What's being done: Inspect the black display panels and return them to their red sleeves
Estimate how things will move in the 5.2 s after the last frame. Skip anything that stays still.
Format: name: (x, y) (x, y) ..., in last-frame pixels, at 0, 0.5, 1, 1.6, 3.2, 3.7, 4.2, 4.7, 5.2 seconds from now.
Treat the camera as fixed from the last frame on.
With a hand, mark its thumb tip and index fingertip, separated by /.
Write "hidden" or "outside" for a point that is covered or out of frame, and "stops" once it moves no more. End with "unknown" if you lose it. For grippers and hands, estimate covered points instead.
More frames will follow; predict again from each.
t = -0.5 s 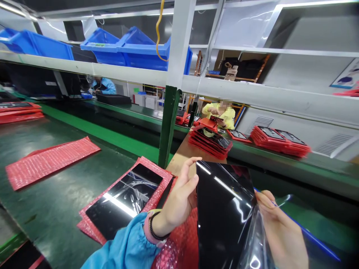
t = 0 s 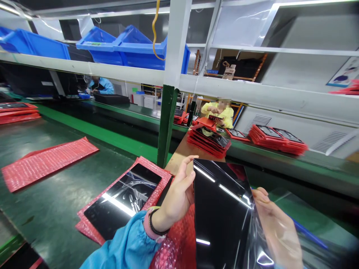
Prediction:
black display panel: (223, 217) (226, 217) (227, 220) (228, 219) (150, 205) (118, 195) hidden hidden hidden
red bubble-wrap sleeve: (181, 241) (181, 241) (181, 241) (181, 241) outside (140, 221) (161, 186) stops
blue pen: (303, 230) (286, 219) (285, 221) (285, 219) outside (231, 261) (225, 258) hidden hidden
stack of panels in red sleeves: hidden hidden (355, 221) (355, 221) (355, 221) (355, 221) (355, 221) (355, 221) (330, 210)
left hand: (197, 168)/(196, 156) (197, 168)/(197, 155) (206, 230)/(218, 161) (206, 228)/(216, 161) (155, 190)/(157, 183) (134, 180)/(132, 175) (219, 171)/(207, 160) (294, 197)/(287, 197) (295, 180)/(291, 179)
right hand: (259, 197)/(266, 194) (250, 195)/(256, 186) (248, 195)/(256, 189) (247, 194)/(257, 190) (245, 249)/(241, 238) outside/(218, 240) outside/(240, 245) (345, 236)/(337, 233) (344, 213)/(338, 212)

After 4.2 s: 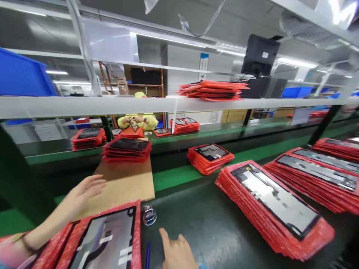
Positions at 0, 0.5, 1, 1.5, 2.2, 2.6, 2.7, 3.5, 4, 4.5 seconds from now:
black display panel: (107, 241) (107, 241) (107, 241) (107, 241) (107, 241) (107, 241) (107, 241) (107, 241) (107, 241) outside
stack of panels in red sleeves: (210, 158) (210, 158) (202, 159) (199, 163) (198, 167) (199, 174) (201, 182) (229, 223) (199, 198) (199, 198)
left hand: (105, 185)/(102, 178) (186, 162)/(185, 164) (187, 150)/(187, 150) (183, 154)/(184, 156) (186, 160)/(188, 163) (182, 168)/(185, 170) (181, 179)/(185, 179) (259, 263)/(252, 257) (74, 268)/outside outside/(58, 266)
right hand: (170, 259)/(160, 229) (207, 169)/(207, 169) (207, 156)/(207, 156) (203, 154)/(202, 156) (205, 154)/(202, 156) (212, 162)/(211, 165) (215, 167)/(215, 172) (234, 203)/(234, 198) (155, 264)/(152, 267) (149, 249)/(143, 239)

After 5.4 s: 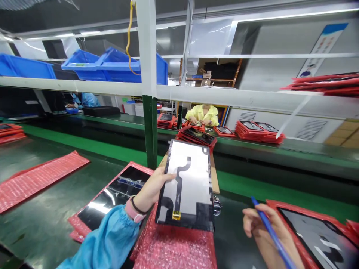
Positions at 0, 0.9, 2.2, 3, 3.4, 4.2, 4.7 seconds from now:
black display panel: (186, 184) (192, 175) (190, 169) (194, 162) (204, 172) (209, 167) (210, 173)
blue pen: (273, 235) (236, 208) (262, 208) (235, 191) (247, 192) (244, 201) (229, 200)
left hand: (180, 178)/(179, 173) (179, 159)/(180, 148) (177, 155)/(176, 143) (183, 163)/(179, 168) (183, 170)/(200, 169) (192, 179)/(200, 183) (175, 150)/(175, 152)
right hand: (259, 224)/(256, 208) (213, 185)/(227, 209) (239, 167)/(228, 171) (215, 167)/(218, 161) (239, 176)/(212, 171) (225, 188)/(218, 176) unknown

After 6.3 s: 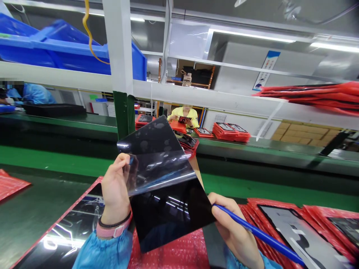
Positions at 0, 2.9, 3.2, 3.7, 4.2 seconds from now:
black display panel: (164, 183) (222, 206) (202, 205) (197, 209) (196, 211)
blue pen: (258, 233) (273, 205) (254, 201) (263, 209) (265, 211)
left hand: (125, 160)/(125, 167) (185, 224)/(177, 184) (158, 191)/(167, 163) (157, 179)/(168, 157) (167, 185)/(163, 159)
right hand: (212, 206)/(207, 201) (248, 199)/(261, 202) (229, 186)/(243, 189) (228, 181)/(239, 183) (227, 181)/(235, 181)

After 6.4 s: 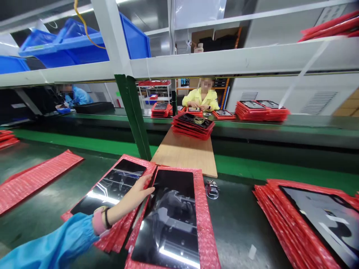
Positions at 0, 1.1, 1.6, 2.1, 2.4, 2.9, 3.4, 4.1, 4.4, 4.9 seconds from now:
black display panel: (169, 217) (171, 220) (163, 213) (102, 191) (102, 190) (89, 188) stops
black display panel: hidden hidden hidden (176, 214) (176, 214) (176, 214) (177, 215) (178, 211) (183, 205) (191, 156)
red bubble-wrap sleeve: (204, 224) (207, 226) (194, 227) (120, 210) (118, 206) (107, 182) stops
blue pen: hidden hidden hidden hidden (231, 191) (233, 193) (215, 228) (217, 215) (252, 216) (285, 206)
left hand: (156, 188)/(154, 177) (158, 205)/(147, 200) (158, 192)/(160, 182) (99, 175)/(106, 171) (109, 173)/(107, 165) (151, 199)/(155, 187) (152, 194)/(155, 185) (165, 195)/(164, 189) (175, 194)/(177, 178) (172, 166)/(175, 155)

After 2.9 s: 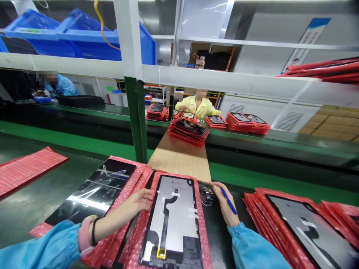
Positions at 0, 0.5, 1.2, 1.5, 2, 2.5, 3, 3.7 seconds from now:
black display panel: (174, 220) (175, 222) (177, 219) (181, 213) (195, 164) (204, 167) (207, 164) (203, 172)
blue pen: (228, 200) (215, 235) (216, 223) (250, 224) (284, 217) (253, 196) (252, 206) (250, 207)
left hand: (151, 206)/(154, 194) (152, 202)/(155, 192) (167, 202)/(165, 197) (177, 202)/(178, 186) (180, 174)/(184, 164) (196, 203)/(207, 191) (194, 218)/(211, 219) (157, 149)/(158, 147)
right hand: (215, 187)/(214, 186) (184, 222)/(196, 235) (188, 217)/(199, 230) (214, 200)/(217, 212) (256, 177)/(237, 169) (230, 180)/(221, 167) (230, 187)/(220, 165) (231, 188)/(221, 176)

